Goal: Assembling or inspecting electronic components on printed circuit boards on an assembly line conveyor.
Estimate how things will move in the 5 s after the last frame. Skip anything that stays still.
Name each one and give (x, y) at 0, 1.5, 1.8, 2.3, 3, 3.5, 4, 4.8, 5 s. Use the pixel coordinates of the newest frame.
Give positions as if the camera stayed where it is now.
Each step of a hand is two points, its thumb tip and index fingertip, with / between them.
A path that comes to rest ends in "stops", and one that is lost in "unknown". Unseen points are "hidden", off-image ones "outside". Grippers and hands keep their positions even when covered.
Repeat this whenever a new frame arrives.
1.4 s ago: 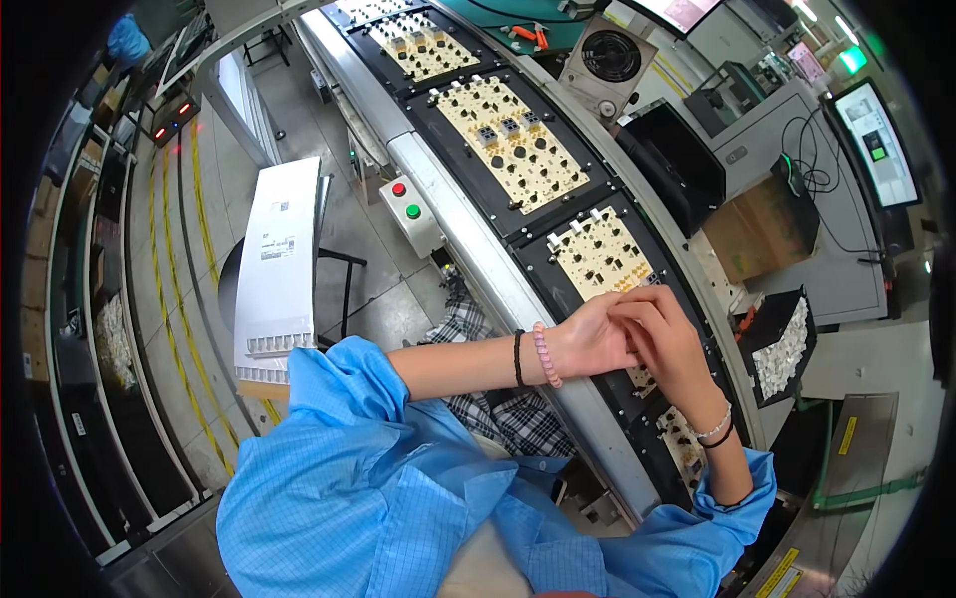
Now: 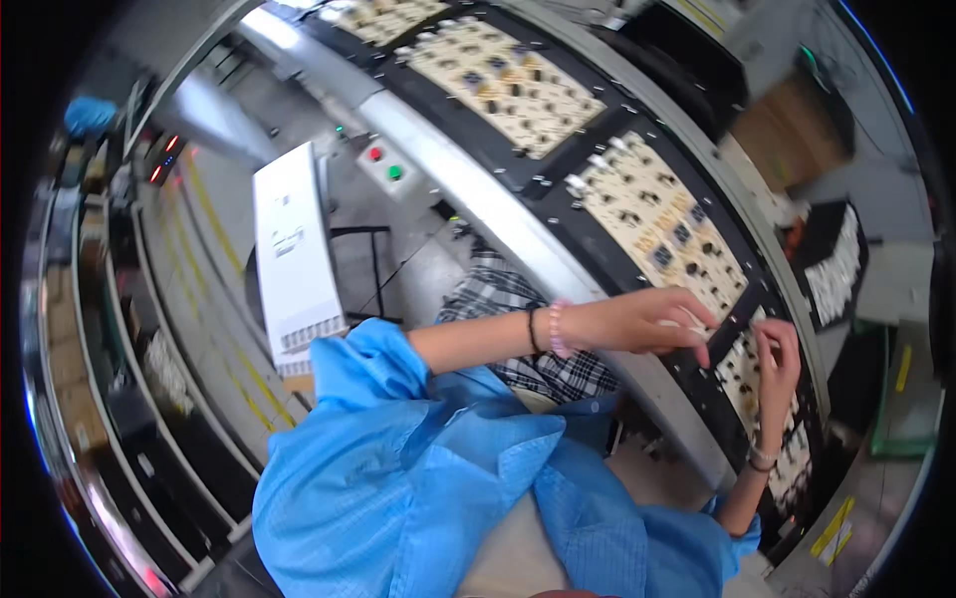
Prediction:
handful of small white connectors: (690, 324) (626, 325) (629, 322) (628, 309) (614, 291) (631, 290) (622, 308) hidden hidden
small white plastic connector: (757, 318) (738, 298) stops
small white plastic connector: hidden (662, 347) (665, 342) (667, 318) (725, 321) stops
left hand: (695, 334)/(712, 330) (644, 348)/(656, 333) (648, 345)/(660, 329) (654, 322)/(659, 308) (637, 265)/(657, 269) (647, 264)/(666, 282) (656, 321)/(673, 300) (629, 283)/(639, 304) (627, 275)/(636, 299)
right hand: (762, 333)/(759, 327) (740, 305)/(759, 259) (740, 305)/(753, 269) (671, 335)/(678, 303) (729, 329)/(739, 322) (725, 325)/(734, 324) (661, 342)/(664, 315) (708, 354)/(717, 349) (709, 350)/(716, 344)

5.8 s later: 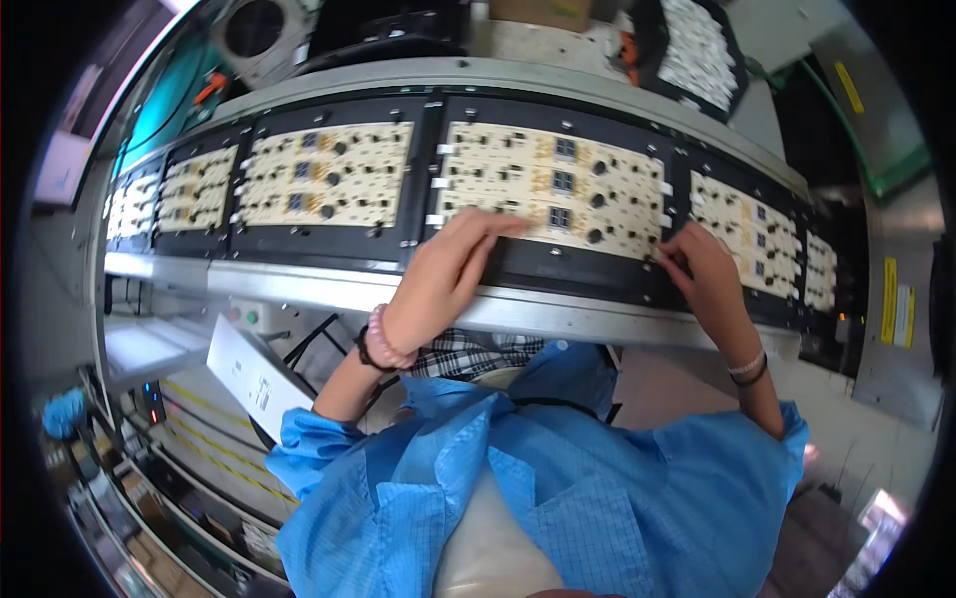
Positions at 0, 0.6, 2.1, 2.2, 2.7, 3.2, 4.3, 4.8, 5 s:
left hand: (485, 243)/(517, 216) (421, 184)/(450, 140) (409, 215)/(454, 178) (405, 211)/(454, 173) (413, 183)/(456, 139) (413, 222)/(453, 173) (375, 195)/(397, 155) (348, 201)/(374, 165) (361, 212)/(392, 206)
right hand: (668, 260)/(673, 253) (694, 218)/(666, 185) (701, 240)/(676, 206) (702, 237)/(679, 201) (692, 217)/(666, 180) (691, 254)/(664, 216) (453, 237)/(419, 212) (384, 224)/(367, 199) (376, 203)/(368, 194)

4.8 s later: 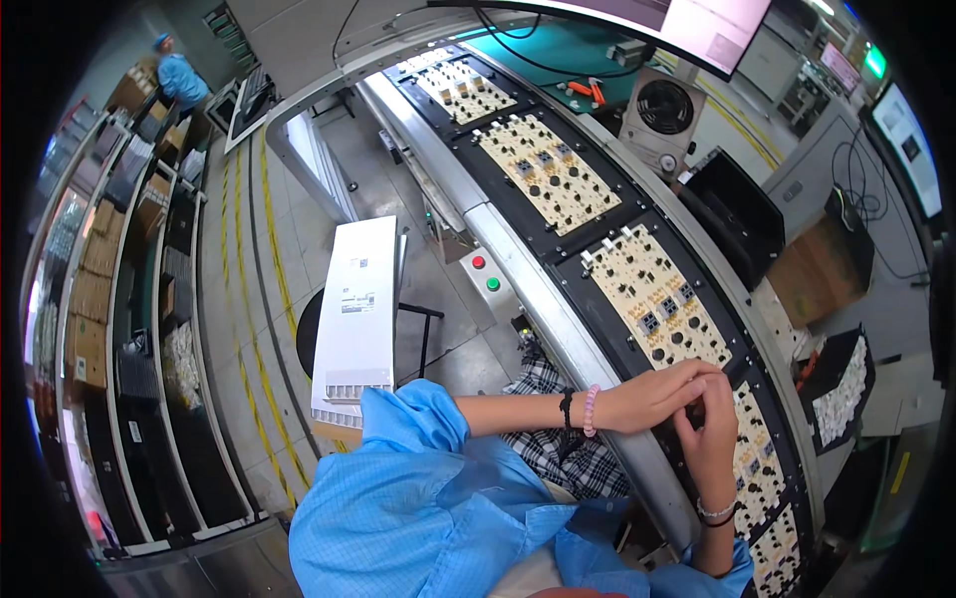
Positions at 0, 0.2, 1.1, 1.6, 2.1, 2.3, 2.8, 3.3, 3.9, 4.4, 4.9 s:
small white plastic connector: hidden hidden (737, 374) (716, 371) (717, 370) (730, 370) stops
small white plastic connector: hidden hidden (642, 345) (649, 340) (657, 368) (662, 384) (718, 377) (705, 386) (716, 382) stops
left hand: (701, 385)/(714, 370) (690, 390)/(689, 395) (640, 324)/(659, 322) (640, 330)/(655, 333) (650, 368)/(662, 356) (649, 386)/(669, 363) (642, 362)/(659, 349) (638, 351)/(651, 354) (633, 348)/(645, 352) (645, 336)/(660, 340) (654, 334)/(664, 346)
right hand: (681, 404)/(694, 384) (696, 392)/(697, 382) (735, 379)/(739, 375) (721, 372)/(729, 373) (721, 374)/(728, 367) (669, 394)/(675, 374) (715, 389)/(717, 383) (708, 392)/(718, 360) (806, 378)/(809, 368) (830, 373)/(835, 370) (843, 362)/(850, 347)

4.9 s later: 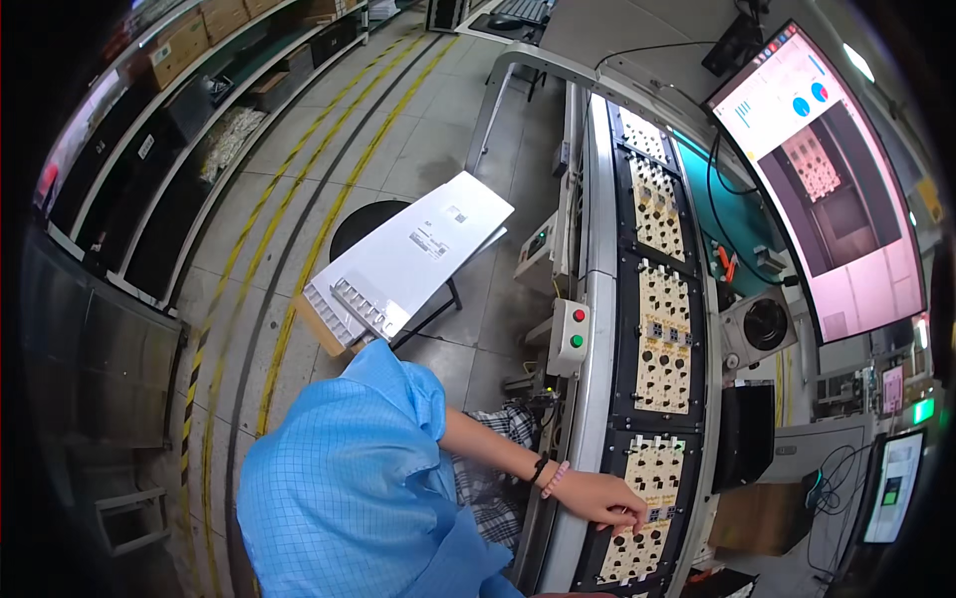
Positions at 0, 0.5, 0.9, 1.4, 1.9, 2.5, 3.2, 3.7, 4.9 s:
small white plastic connector: hidden (679, 581) (626, 578) (609, 578) (611, 577) (609, 579) (609, 579) (609, 579) hidden
left hand: (634, 521)/(631, 531) (620, 514)/(629, 523) (574, 527)/(594, 541) (578, 518)/(596, 532) (576, 511)/(598, 527) (653, 456)/(677, 446) (632, 452)/(666, 442) (624, 447)/(658, 443) (600, 510)/(639, 507)
right hand: outside (679, 587)/(681, 582) (619, 582)/(629, 582) (601, 586)/(611, 586) (603, 584)/(609, 585) (632, 591)/(651, 573) (617, 593)/(638, 576) outside/(616, 581) (635, 534)/(655, 505)

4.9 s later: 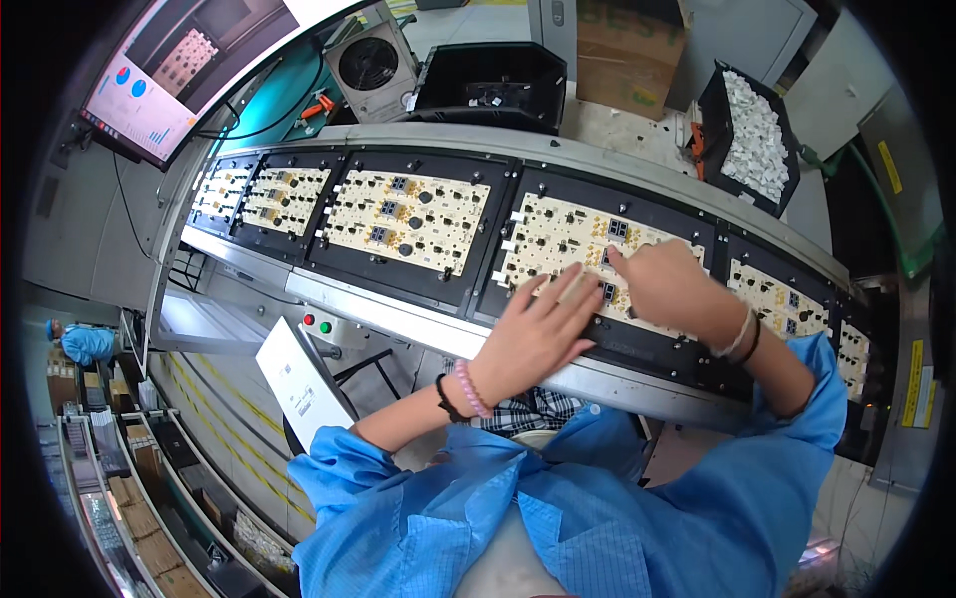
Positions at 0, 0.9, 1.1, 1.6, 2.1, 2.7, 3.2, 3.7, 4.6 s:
left hand: (584, 340)/(595, 288) (342, 378)/(350, 361) (423, 386)/(404, 357) (319, 407)/(348, 374) (373, 491)/(399, 459) (406, 521)/(425, 479) (374, 479)/(406, 460) (414, 429)/(417, 415) (430, 417)/(437, 410)
right hand: (642, 282)/(611, 244) (597, 470)/(555, 415) (440, 377)/(419, 377) (338, 387)/(327, 369) (393, 499)/(372, 493) (419, 462)/(455, 484) (420, 398)/(446, 419) (444, 371)/(439, 379) (466, 362)/(463, 360)

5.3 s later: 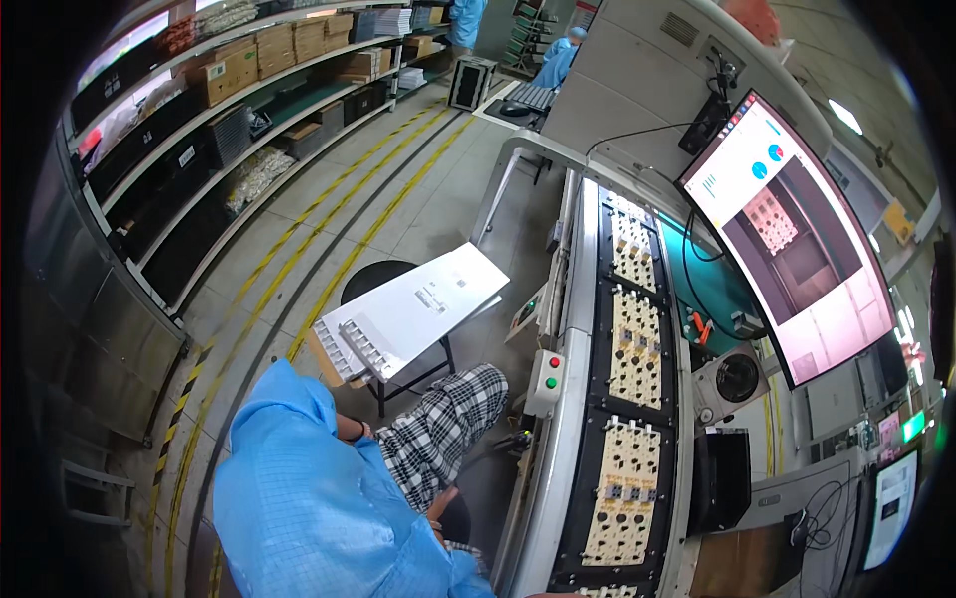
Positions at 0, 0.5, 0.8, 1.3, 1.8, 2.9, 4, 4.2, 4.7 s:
left hand: (440, 424)/(437, 427) (446, 422)/(439, 424) (422, 435)/(414, 437) (365, 434)/(357, 434) (476, 442)/(471, 442) (481, 533)/(467, 521) (483, 528)/(470, 521) (481, 528)/(467, 521) (464, 517)/(468, 508)
right hand: (467, 470)/(479, 455) (496, 453)/(504, 438) (484, 458)/(489, 443) (448, 454)/(449, 439) (438, 489)/(442, 476) outside outside outside outside

